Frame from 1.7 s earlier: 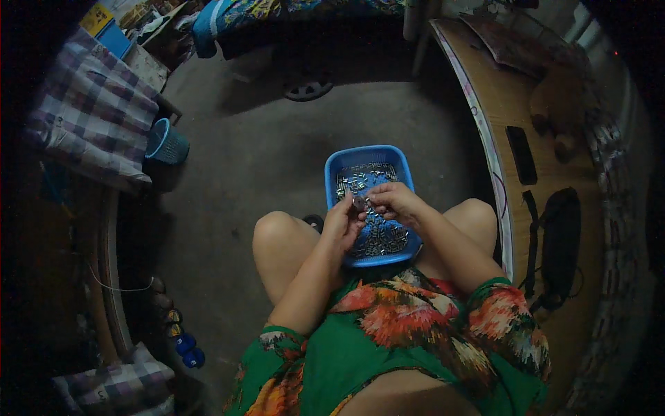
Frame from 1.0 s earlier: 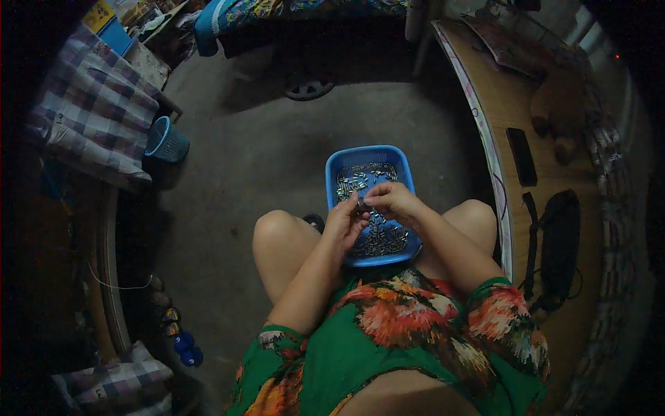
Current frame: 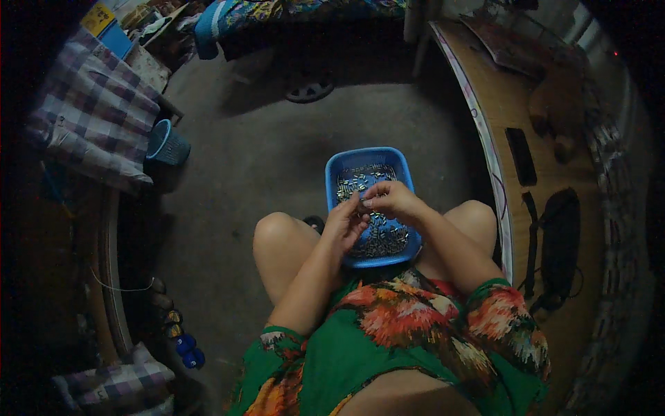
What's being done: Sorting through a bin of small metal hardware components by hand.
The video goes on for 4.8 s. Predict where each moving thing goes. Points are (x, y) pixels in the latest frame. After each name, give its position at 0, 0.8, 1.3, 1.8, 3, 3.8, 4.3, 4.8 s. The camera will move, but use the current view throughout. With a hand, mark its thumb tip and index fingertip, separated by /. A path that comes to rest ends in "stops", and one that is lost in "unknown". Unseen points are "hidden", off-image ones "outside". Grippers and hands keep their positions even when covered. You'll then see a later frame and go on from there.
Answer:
right hand: (367, 202)/(367, 200) (373, 195)/(366, 198) (374, 197)/(366, 195) (371, 198)/(368, 198) (369, 196)/(372, 199) (370, 195)/(371, 199) stops

